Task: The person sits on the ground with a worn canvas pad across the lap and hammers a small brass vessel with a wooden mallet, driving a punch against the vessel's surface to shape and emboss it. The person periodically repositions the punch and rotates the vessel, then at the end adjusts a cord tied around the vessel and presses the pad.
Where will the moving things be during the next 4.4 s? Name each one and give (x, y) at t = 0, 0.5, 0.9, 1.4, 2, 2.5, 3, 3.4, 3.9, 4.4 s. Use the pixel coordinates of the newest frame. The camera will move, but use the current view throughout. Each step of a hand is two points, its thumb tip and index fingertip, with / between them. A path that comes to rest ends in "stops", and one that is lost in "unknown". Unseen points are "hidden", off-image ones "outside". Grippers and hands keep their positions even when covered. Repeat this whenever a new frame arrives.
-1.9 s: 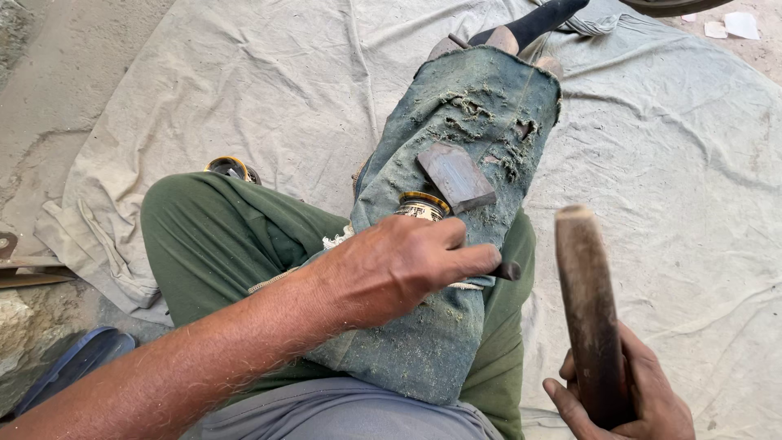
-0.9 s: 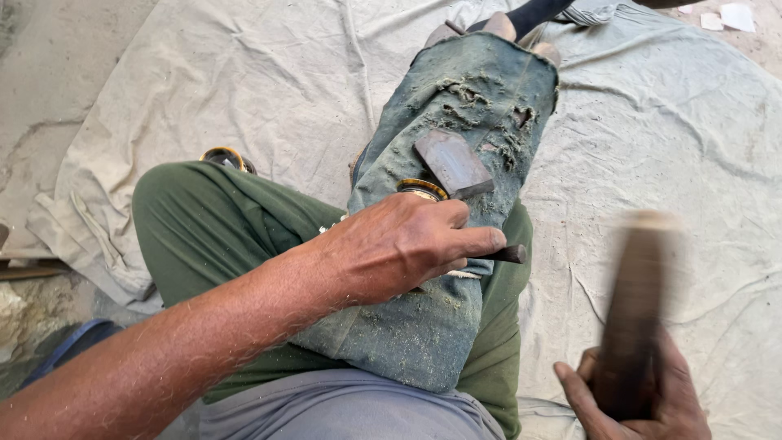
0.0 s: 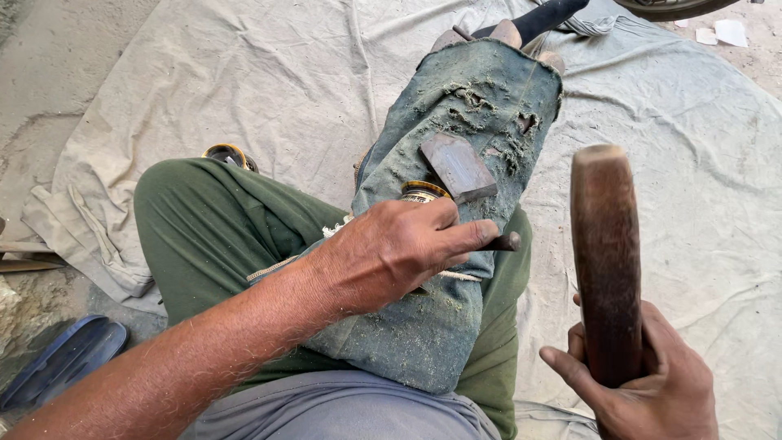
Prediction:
wooden mallet stick: (607, 275) (568, 268) (567, 273) (633, 314) (598, 252) (668, 255) (662, 362) (641, 219) (583, 229) (681, 224)
dark metal punch: (499, 242) (495, 243) (492, 248) (454, 216) (473, 229) (478, 232) (442, 210) (444, 211) (447, 217) (453, 221)
left hand: (465, 263)/(491, 228) (460, 265)/(493, 225) (462, 267)/(494, 230) (447, 244)/(454, 197) (452, 256)/(474, 209) (450, 258)/(479, 215) (439, 241)/(449, 189) (435, 242)/(446, 192) (440, 247)/(453, 199) (440, 249)/(454, 200)
right hand: (554, 361)/(588, 316) (551, 346)/(590, 314) (552, 354)/(582, 326) (492, 303)/(540, 271) (620, 311)/(648, 267) (617, 310)/(649, 269) (538, 326)/(596, 294) (590, 293)/(615, 256) (640, 299)/(649, 234) (624, 289)/(655, 245)

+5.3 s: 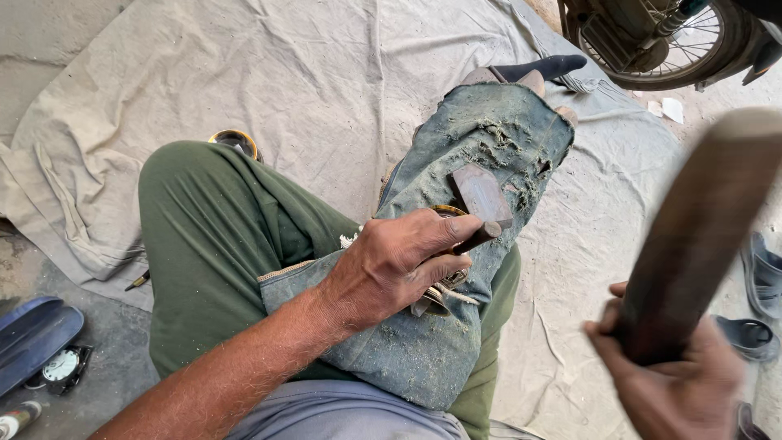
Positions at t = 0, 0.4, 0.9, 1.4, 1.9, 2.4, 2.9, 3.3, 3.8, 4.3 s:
wooden mallet stick: (690, 244) (746, 260) (735, 277) (760, 346) (607, 265) (622, 274) (635, 274) (626, 232) (653, 220) (612, 251)
dark metal punch: (477, 238) (478, 239) (480, 244) (451, 232) (454, 234) (461, 236) (457, 243) (433, 221) (438, 222) (438, 228)
left hand: (464, 268)/(480, 217) (466, 270)/(484, 217) (463, 273)/(487, 224) (454, 259)/(460, 214) (453, 265)/(460, 215) (452, 266)/(465, 216) (450, 270)/(464, 228) (438, 252)/(435, 211) stops
right hand: (602, 342)/(622, 308) (714, 328)/(704, 304) (659, 350)/(684, 311) (659, 354)/(682, 319) (686, 315)/(696, 291) (692, 339)/(695, 296) (696, 359)/(709, 314) (706, 310)/(717, 258) (705, 297)/(714, 246) (711, 319)/(709, 278)

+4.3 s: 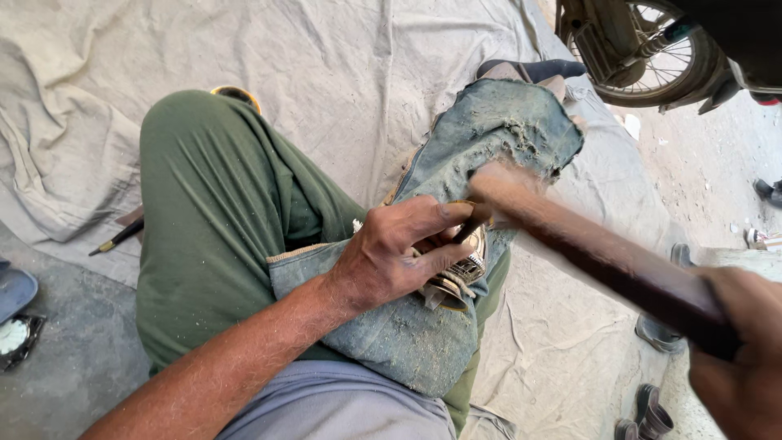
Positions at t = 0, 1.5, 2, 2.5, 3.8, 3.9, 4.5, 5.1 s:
wooden mallet stick: (605, 259) (709, 122) (556, 216) (543, 252) (661, 214) (598, 243) (602, 220) (586, 217)
dark metal punch: (469, 226) (447, 211) (438, 275) (463, 248) (479, 228) (478, 230) (468, 216) (465, 220)
left hand: (469, 253)/(470, 214) (455, 245)/(446, 205) (420, 299)/(431, 267) (459, 278)/(470, 243) (480, 254)/(484, 213) (476, 261)/(489, 217) (469, 252)/(471, 204) (468, 251)/(471, 205)
right hand: (683, 327)/(688, 292) (674, 249)/(690, 224) (502, 310)/(513, 270) (490, 325)/(491, 286) (660, 300)/(678, 250) (655, 303)/(670, 255) (678, 291)/(687, 234) (670, 285)/(668, 234)

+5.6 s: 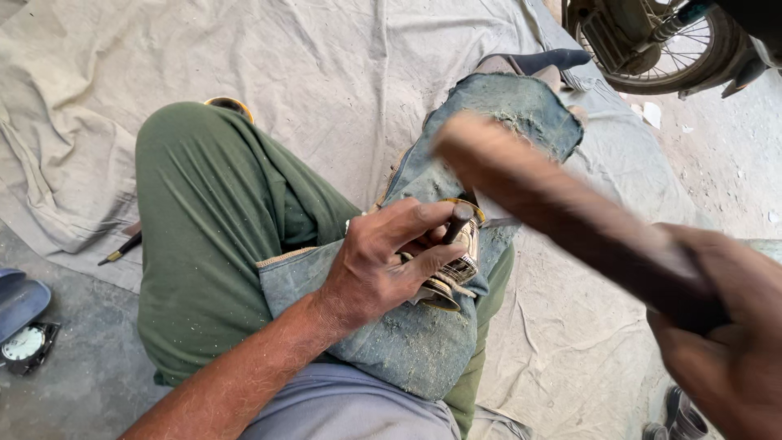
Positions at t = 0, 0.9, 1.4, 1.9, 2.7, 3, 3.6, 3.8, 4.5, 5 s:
wooden mallet stick: (584, 224) (618, 248) (715, 244) (535, 300) (494, 304) (496, 300) (519, 322) (532, 359) (533, 377) (544, 390)
dark metal punch: (455, 225) (481, 231) (482, 235) (445, 258) (371, 311) (379, 248) (508, 270) (515, 293) (531, 301) (529, 304)
small engraved brass vessel: (457, 254) (457, 254) (457, 254) (466, 253) (465, 254) (507, 250) stops
left hand: (462, 255)/(467, 210) (477, 260)/(487, 217) (470, 263)/(480, 224) (427, 270)/(447, 261) (360, 302)/(390, 280) (360, 269)/(379, 239) (504, 295)/(518, 264) (495, 308)/(519, 283) (479, 284)/(536, 285) (489, 289)/(531, 288)
right hand: (651, 297)/(660, 243) (669, 324)/(687, 274) (667, 312)/(691, 271) (488, 325)/(509, 301) (457, 325)/(473, 300) (456, 327)/(469, 302) (472, 361)/(495, 335) (457, 391)/(480, 361) (478, 408)/(502, 395) (460, 408)/(478, 408)

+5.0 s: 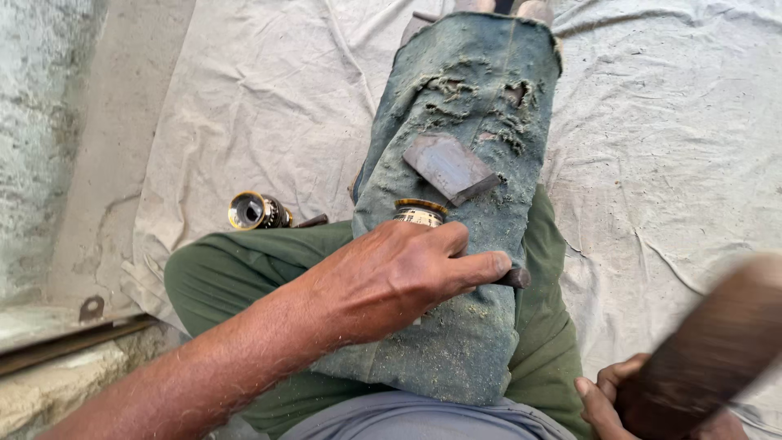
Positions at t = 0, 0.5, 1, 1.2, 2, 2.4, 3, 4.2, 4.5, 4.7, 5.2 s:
wooden mallet stick: (709, 354) (644, 336) (623, 306) (566, 302) (522, 348) (528, 310) (592, 370) (701, 372) (611, 332) (649, 334) (752, 335)
dark metal punch: (508, 277) (483, 248) (392, 217) (419, 183) (694, 211) (486, 93) (440, 259) (451, 261) (453, 271) (455, 265) (458, 261)
left hand: (453, 276)/(503, 258) (465, 274)/(493, 233) (400, 256)/(394, 219) (419, 221)/(422, 185) (636, 257)/(645, 223) (488, 130)/(481, 108) (425, 288)/(442, 254) (437, 283)/(448, 246) (418, 285)/(451, 245) (434, 290)/(454, 245) (436, 283)/(458, 242)
right hand: (586, 397)/(614, 394) (570, 379)/(589, 369) (580, 343)/(586, 319) (538, 321)/(544, 299) (508, 310)/(501, 291) (491, 311)/(494, 289) (544, 368)/(564, 355) (609, 405)/(649, 373) (642, 391)/(672, 341) (638, 382)/(676, 330) (654, 385)/(694, 344)

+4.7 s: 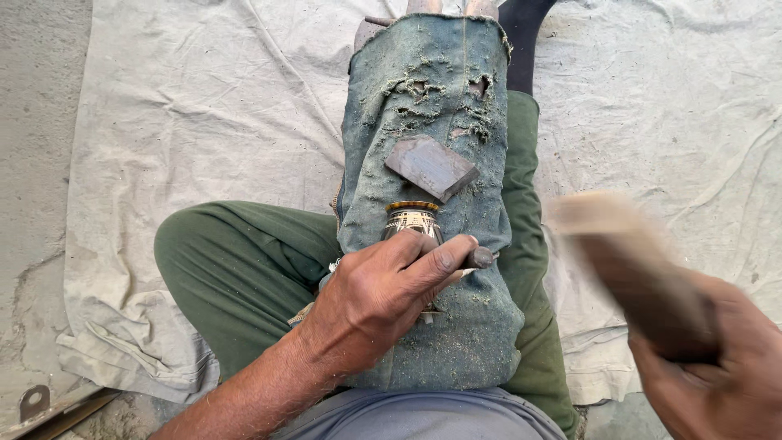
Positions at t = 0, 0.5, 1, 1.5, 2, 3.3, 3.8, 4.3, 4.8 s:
wooden mallet stick: (638, 281) (711, 263) (611, 277) (644, 262) (681, 219) (661, 184) (563, 249) (618, 229) (649, 142)
dark metal punch: (474, 258) (477, 254) (483, 259) (426, 244) (449, 249) (422, 245) (418, 255) (414, 253) (403, 241)
left hand: (456, 286)/(473, 239) (457, 279)/(476, 236) (458, 282)/(480, 240) (438, 266)/(428, 223) (443, 275)/(447, 234) (427, 267)/(419, 221) (433, 269)/(423, 238) (421, 273)/(413, 240) (416, 269)/(401, 222)
right hand: (637, 324)/(660, 273) (644, 323)/(669, 281) (637, 311)/(662, 280) (650, 317)/(675, 270) (640, 297)/(648, 245) (651, 273)/(678, 206) (645, 281)/(650, 223) (655, 288)/(668, 235) (633, 250)/(649, 176)

